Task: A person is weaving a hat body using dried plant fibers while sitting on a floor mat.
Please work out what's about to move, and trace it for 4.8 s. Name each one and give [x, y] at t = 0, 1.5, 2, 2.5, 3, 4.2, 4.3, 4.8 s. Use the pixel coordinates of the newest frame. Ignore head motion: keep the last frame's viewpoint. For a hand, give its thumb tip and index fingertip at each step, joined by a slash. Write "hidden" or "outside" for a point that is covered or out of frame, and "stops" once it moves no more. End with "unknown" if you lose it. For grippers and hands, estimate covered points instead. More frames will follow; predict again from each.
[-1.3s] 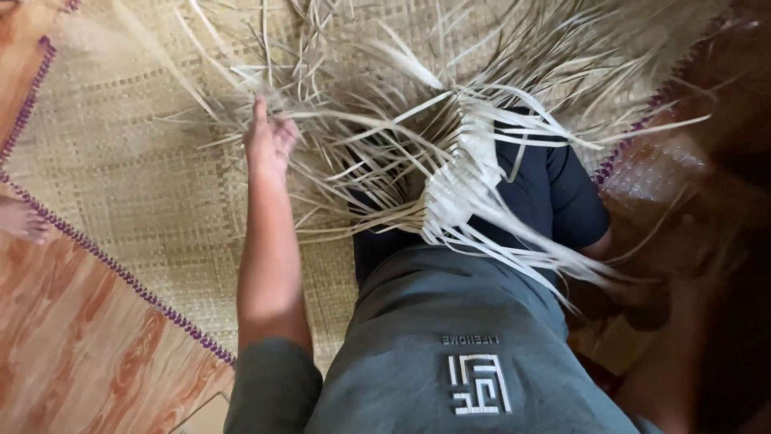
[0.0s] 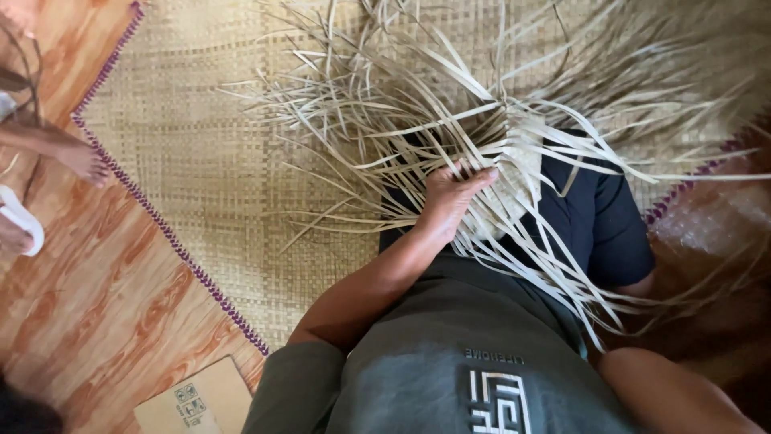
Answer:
partly woven straw hat body: [506, 171] [513, 175] [521, 175] [495, 173] [500, 181] [489, 185] stops
left hand: [504, 171]/[494, 171] [461, 208]/[462, 173] [493, 163]/[491, 141] outside [430, 206]/[426, 188] [463, 186]/[466, 185] [465, 186]/[467, 183] [467, 183]/[470, 179]
right hand: [706, 324]/[706, 308] [480, 174]/[490, 163] [358, 259]/[336, 245] [523, 183]/[521, 172] [524, 172]/[535, 162] [468, 177]/[466, 173] [470, 169]/[469, 168] [473, 168]/[466, 168]

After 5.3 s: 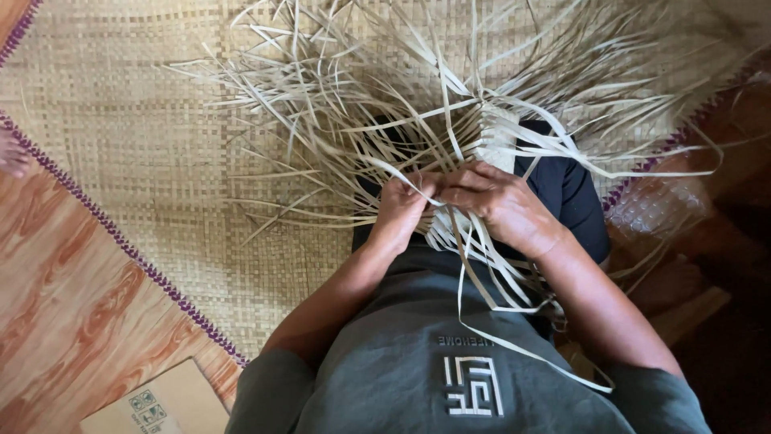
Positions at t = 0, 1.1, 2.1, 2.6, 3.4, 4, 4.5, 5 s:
partly woven straw hat body: [467, 178] [470, 180] [483, 183] [483, 183] [486, 178] [486, 178] [486, 181] [492, 177]
left hand: [439, 181]/[444, 183] [458, 180]/[450, 193] [465, 187]/[465, 196] [461, 186]/[459, 201] [462, 182]/[459, 194] [456, 182]/[454, 186] [475, 171]/[473, 173] [473, 159]/[472, 151]
right hand: [454, 197]/[439, 199] [455, 163]/[448, 161] [463, 171]/[453, 147] [478, 198]/[470, 199] [480, 211]/[483, 206] [473, 140]/[462, 130] [504, 207]/[512, 155] [449, 217]/[446, 190]

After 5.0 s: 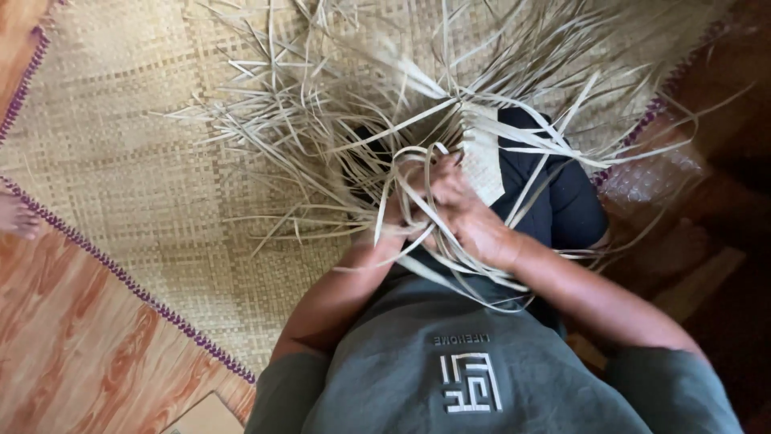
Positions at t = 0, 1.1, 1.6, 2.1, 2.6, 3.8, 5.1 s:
partly woven straw hat body: [465, 176] [481, 166] [475, 173] [466, 185] [460, 190] [449, 178] [447, 183]
left hand: [448, 160]/[447, 153] [453, 162]/[452, 161] [474, 175]/[471, 174] [455, 191]/[455, 188] [463, 191]/[457, 177] [420, 182]/[410, 176] [423, 194]/[426, 190]
right hand: [424, 219]/[420, 193] [532, 179]/[533, 170] [475, 220]/[487, 233] [449, 189]/[450, 182] [444, 203]/[448, 201] [475, 196]/[479, 167] [443, 118]/[451, 65]

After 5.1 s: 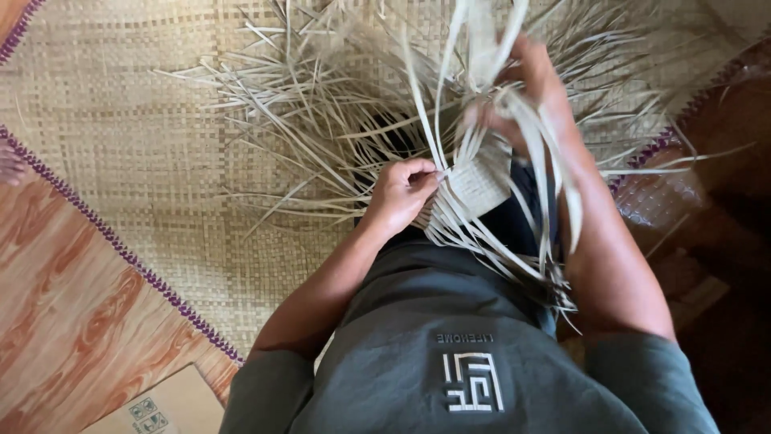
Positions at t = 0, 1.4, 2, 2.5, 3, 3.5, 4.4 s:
partly woven straw hat body: [467, 171] [467, 172] [472, 175] [473, 173] [466, 177] [484, 181] [472, 182]
left hand: [439, 181]/[442, 177] [444, 181]/[451, 176] [449, 179]/[450, 175] [451, 171]/[452, 181] [458, 182]/[459, 161] [466, 196]/[466, 185] [456, 190]/[455, 176]
right hand: [475, 102]/[491, 46] [455, 172]/[443, 170] [456, 138]/[438, 116] [479, 181]/[461, 164] [471, 169]/[475, 159] [484, 178]/[487, 180] [472, 177]/[470, 157]

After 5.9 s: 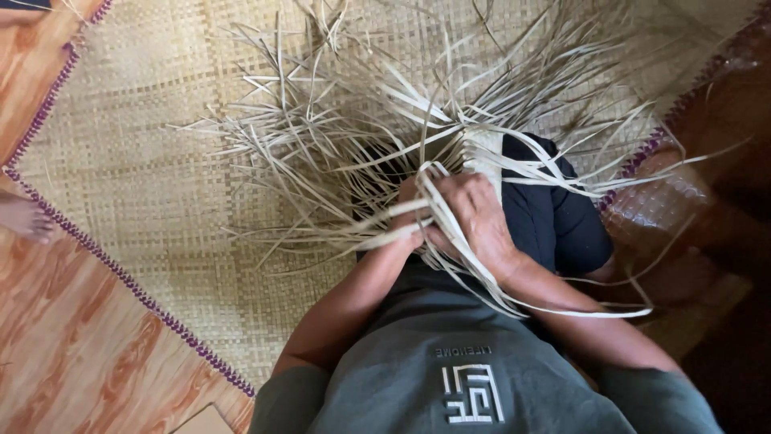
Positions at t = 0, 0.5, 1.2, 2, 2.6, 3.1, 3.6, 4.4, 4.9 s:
partly woven straw hat body: [465, 193] [461, 191] [470, 178] [475, 176] [455, 172] [462, 173] [469, 182] [464, 191] [479, 205]
left hand: [449, 181]/[448, 183] [392, 130]/[401, 125] [382, 97]/[284, 41] [463, 161]/[454, 182] [453, 158]/[453, 166] [461, 161]/[460, 169] [470, 166]/[467, 149] [464, 192]/[453, 169] [467, 219]/[473, 203]
right hand: [424, 227]/[432, 185] [540, 267]/[525, 224] [706, 262]/[719, 214] [543, 198]/[542, 181] [455, 145]/[452, 139] [463, 158]/[459, 152] [473, 152]/[472, 154] [272, 381]/[253, 381] [400, 231]/[419, 222]

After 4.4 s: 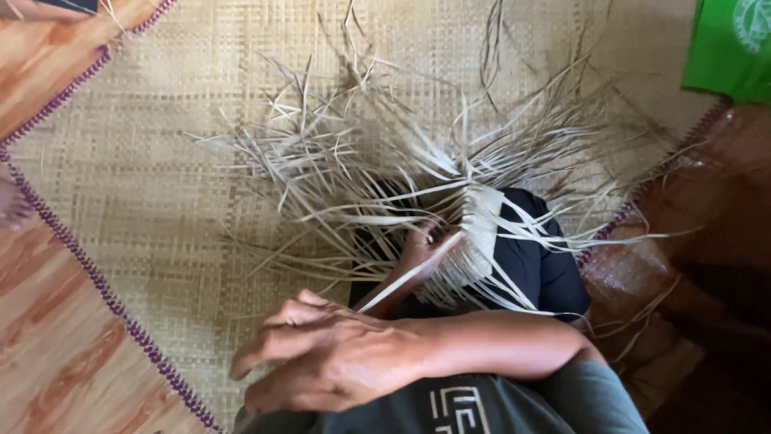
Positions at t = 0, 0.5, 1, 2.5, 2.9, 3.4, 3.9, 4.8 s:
partly woven straw hat body: [465, 241] [471, 257] [459, 245] [456, 237] stops
left hand: [457, 244]/[448, 223] [458, 270]/[464, 257] [454, 239]/[446, 244] [431, 242]/[435, 246] [423, 239]/[432, 236] [431, 235]/[434, 233] [432, 234]/[435, 228] [437, 239]/[442, 237]
right hand: [280, 396]/[260, 395] [400, 272]/[416, 266] unknown

